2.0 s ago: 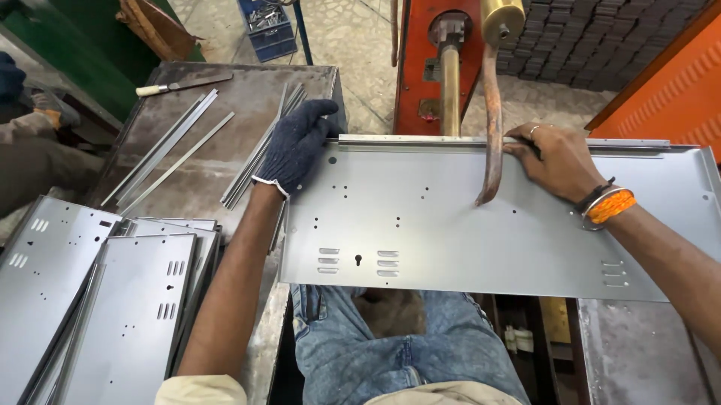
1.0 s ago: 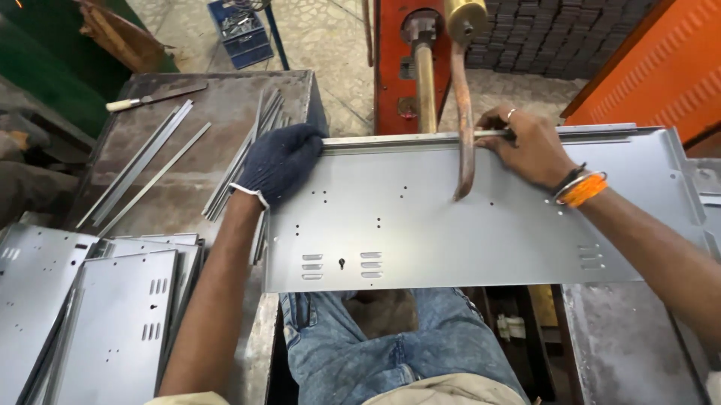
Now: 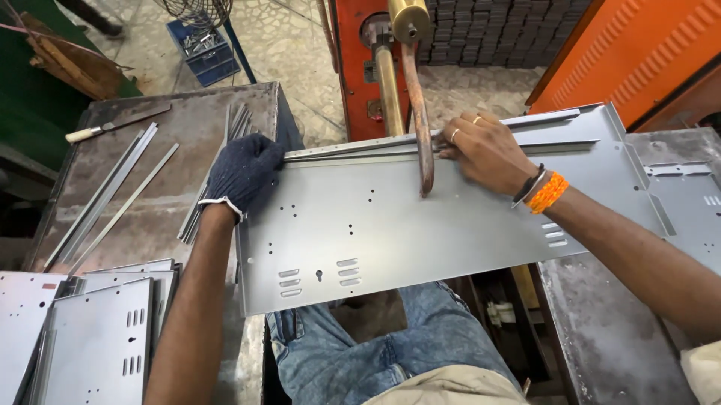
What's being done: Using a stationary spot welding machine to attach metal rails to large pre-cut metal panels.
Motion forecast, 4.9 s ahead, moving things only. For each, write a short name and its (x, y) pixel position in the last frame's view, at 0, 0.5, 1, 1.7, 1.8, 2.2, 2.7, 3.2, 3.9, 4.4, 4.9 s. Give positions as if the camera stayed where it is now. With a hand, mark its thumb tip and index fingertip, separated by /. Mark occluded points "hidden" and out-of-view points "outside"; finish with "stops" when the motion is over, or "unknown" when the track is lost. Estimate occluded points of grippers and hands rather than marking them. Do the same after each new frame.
large grey louvered metal panel: (445, 211) (435, 216) (437, 215) (440, 209) (438, 209) (439, 206) (443, 205) (443, 204) (444, 208) (443, 214) (443, 243)
thin metal rail: (439, 152) (515, 103) (509, 49) (456, 104) (450, 117) (432, 146) (429, 140) (430, 137) (432, 143) (438, 142) (438, 164)
long metal spacer bar: (434, 135) (431, 133) (434, 134) (433, 132) (430, 133) (432, 129) (428, 131) (429, 130) (431, 137) (438, 136) (439, 158)
left hand: (281, 151)/(275, 161) (280, 149)/(273, 158) (279, 150)/(274, 157) (279, 148)/(271, 156) (280, 149)/(272, 156) (279, 149)/(271, 157) (276, 150)/(277, 154) (273, 160)/(280, 142) (281, 155)/(286, 135) (287, 160)/(282, 157) (289, 186)/(281, 179)
right hand: (444, 152)/(449, 140) (508, 102)/(523, 98) (514, 41)/(531, 0) (457, 118)/(460, 110) (455, 131)/(456, 111) (432, 147)/(430, 142) (435, 136)/(442, 129) (438, 138)/(442, 137) (431, 144)/(416, 131) (433, 143)/(438, 131) (439, 166)/(459, 164)

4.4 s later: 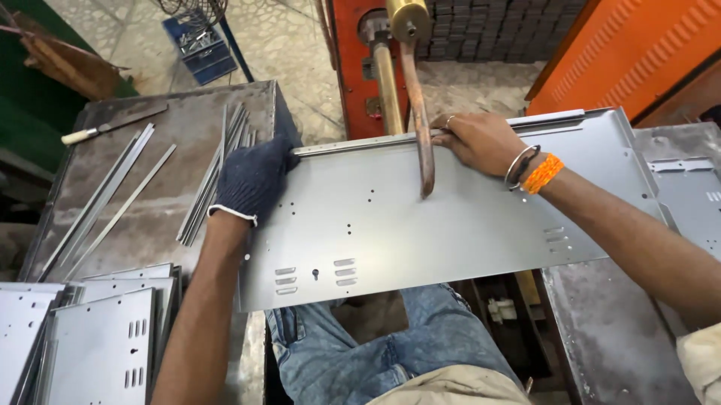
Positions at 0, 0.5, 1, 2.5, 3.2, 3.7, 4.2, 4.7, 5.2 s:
large grey louvered metal panel: (445, 210) (445, 240) (447, 265) (592, 254) (458, 250) (393, 254) (376, 267) (356, 264) (295, 287)
thin metal rail: (439, 139) (440, 161) (449, 187) (582, 178) (467, 176) (388, 179) (362, 197) (340, 193) (289, 209)
long metal spacer bar: (439, 133) (440, 155) (450, 181) (583, 172) (468, 169) (389, 173) (363, 191) (341, 188) (290, 203)
left hand: (289, 158)/(284, 155) (292, 183)/(284, 177) (300, 203)/(290, 201) (402, 154)/(397, 123) (329, 192)/(314, 180) (352, 192)/(343, 165) (406, 192)/(403, 183) (389, 190)/(382, 189) (330, 209)/(314, 212)
right hand: (435, 140)/(439, 128) (440, 163)/(461, 161) (449, 185)/(463, 182) (577, 175)/(590, 166) (484, 177)/(492, 163) (486, 173)/(491, 167) (461, 180)/(470, 176) (456, 178)/(450, 168) (457, 186)/(456, 176)

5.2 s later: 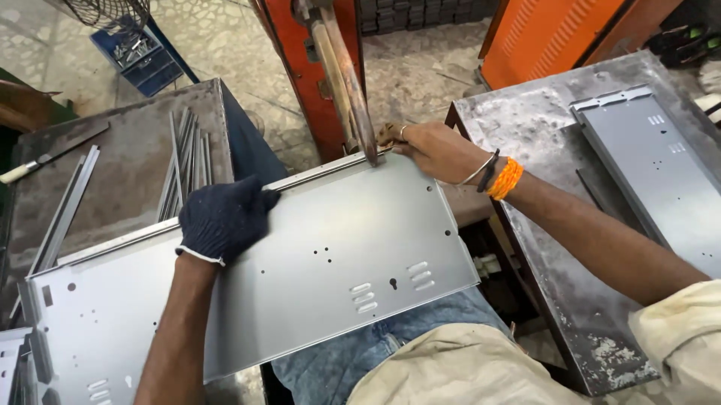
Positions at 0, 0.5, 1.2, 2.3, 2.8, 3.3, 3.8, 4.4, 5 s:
large grey louvered metal panel: (254, 281) (259, 277) (325, 277) (350, 287) (351, 291) (275, 314) outside (68, 382) (68, 382)
large grey louvered metal panel: (662, 180) (662, 180) (662, 180) (662, 180) (662, 180) (662, 180) (662, 180) (662, 180) (684, 197)
thin metal rail: (231, 205) (236, 212) (299, 223) hidden hidden hidden hidden hidden hidden
long metal spacer bar: (231, 199) (237, 205) (299, 218) (336, 237) (437, 225) (421, 244) (297, 267) (364, 240) (623, 198)
left hand: (274, 197)/(259, 203) (274, 200)/(257, 205) (327, 217)/(315, 219) (371, 247)/(350, 233) (361, 252)/(347, 234) (267, 242)/(267, 245) outside (297, 216)/(309, 216) (507, 209)/(510, 204)
right hand: (398, 151)/(397, 141) (417, 153)/(395, 143) (430, 172)/(420, 158) (413, 218)/(403, 198) (469, 224)/(468, 216) (459, 263)/(463, 267) (332, 268)/(335, 267) (378, 257)/(389, 244) (623, 196)/(623, 191)

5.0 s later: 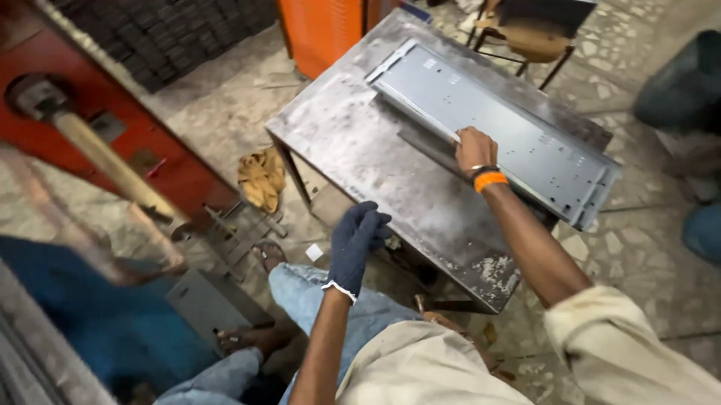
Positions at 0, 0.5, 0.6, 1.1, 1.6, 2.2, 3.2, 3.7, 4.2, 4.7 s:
large grey louvered metal panel: (493, 129) (491, 135) (467, 138) (418, 198) (293, 225) outside (85, 376) (180, 281) (175, 273) (182, 277)
long metal spacer bar: (462, 141) (470, 134) (445, 141) (425, 171) (347, 107) (316, 145) (153, 194) (181, 164) (184, 165) (181, 170)
left hand: (371, 215)/(374, 205) (374, 214)/(380, 209) (393, 213)/(394, 206) (395, 222)/(387, 204) (277, 254)/(264, 220) (129, 349)/(118, 310) (4, 357)/(1, 345) outside outside outside
right hand: (461, 139)/(459, 135) (454, 140)/(465, 139) (430, 155)/(441, 146) (405, 148)/(406, 155) (358, 153)/(347, 144) (334, 159)/(337, 157) (164, 187)/(164, 178) (178, 172)/(185, 165) (191, 166)/(211, 158) (186, 169)/(202, 162)

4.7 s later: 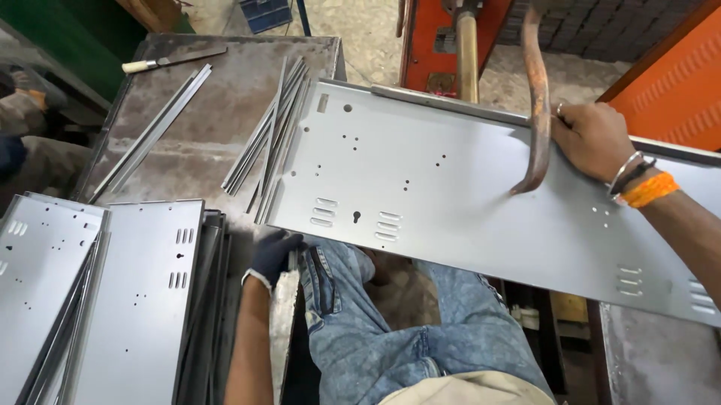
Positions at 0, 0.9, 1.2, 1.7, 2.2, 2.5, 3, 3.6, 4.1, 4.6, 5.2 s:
large grey louvered metal panel: (507, 197) (513, 200) (504, 203) (496, 202) (500, 205) (498, 205) (498, 203) (508, 204) (521, 214) stops
long metal spacer bar: (541, 123) (550, 124) (543, 125) (540, 124) (546, 132) (545, 131) (551, 132) (555, 130) (575, 136) (562, 137) (559, 130)
thin metal rail: (287, 191) (225, 91) (324, 46) (334, 97) (350, 108) (403, 131) (492, 135) (553, 148) (570, 160) (559, 157) (558, 155)
left hand: (298, 235)/(300, 235) (281, 138)/(306, 133) (423, 109)/(426, 128) (483, 123)/(479, 138) (302, 83)/(307, 91) (315, 110)/(319, 116) (417, 108)/(418, 120) (453, 117)/(435, 141) (418, 122)/(418, 85) (412, 137)/(411, 99) (410, 136)/(392, 127)
right hand: (549, 125)/(560, 130) (546, 120)/(547, 117) (538, 126)/(541, 121) (530, 136)/(541, 119) (535, 144)/(544, 125) (536, 145)/(545, 124) (548, 152)/(546, 126) (551, 148)/(550, 119) (553, 156)/(548, 118) (542, 135)/(544, 135) (539, 126)/(539, 122)

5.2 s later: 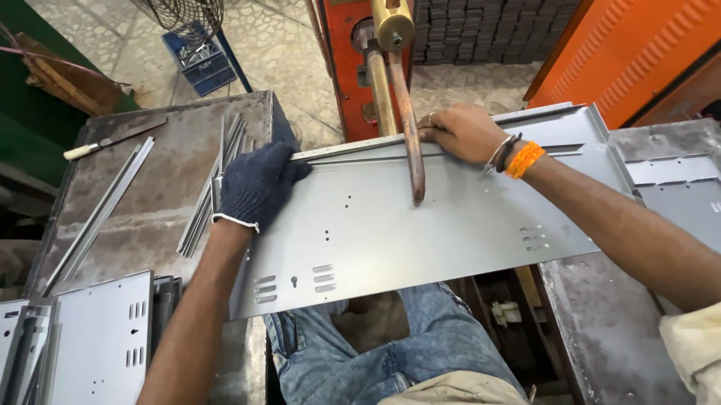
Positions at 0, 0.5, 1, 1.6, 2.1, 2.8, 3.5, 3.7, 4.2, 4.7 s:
large grey louvered metal panel: (426, 214) (423, 212) (424, 206) (426, 204) (427, 204) (427, 209) (436, 261) (435, 257) (439, 276) (509, 255)
long metal spacer bar: (434, 134) (431, 131) (417, 133) (405, 133) (407, 133) (412, 135) (435, 177) (437, 174) (436, 190) (499, 172)
thin metal rail: (439, 154) (431, 139) (418, 142) (408, 142) (409, 142) (413, 143) (434, 183) (436, 182) (436, 197) (500, 179)
left hand: (308, 166)/(292, 161) (305, 165)/(287, 167) (262, 171)/(261, 166) (240, 156)/(249, 136) (261, 167)/(262, 152) (273, 170)/(276, 159) (283, 209)/(276, 205) (284, 210)/(276, 206) (286, 219)/(280, 212) (347, 205)/(336, 206)
right hand: (422, 133)/(425, 129) (430, 139)/(430, 126) (433, 134)/(429, 125) (431, 135)/(432, 130) (430, 135)/(434, 131) (428, 140)/(435, 136) (435, 177)/(452, 178) (435, 179)/(455, 181) (436, 189)/(455, 188) (494, 174)/(504, 170)

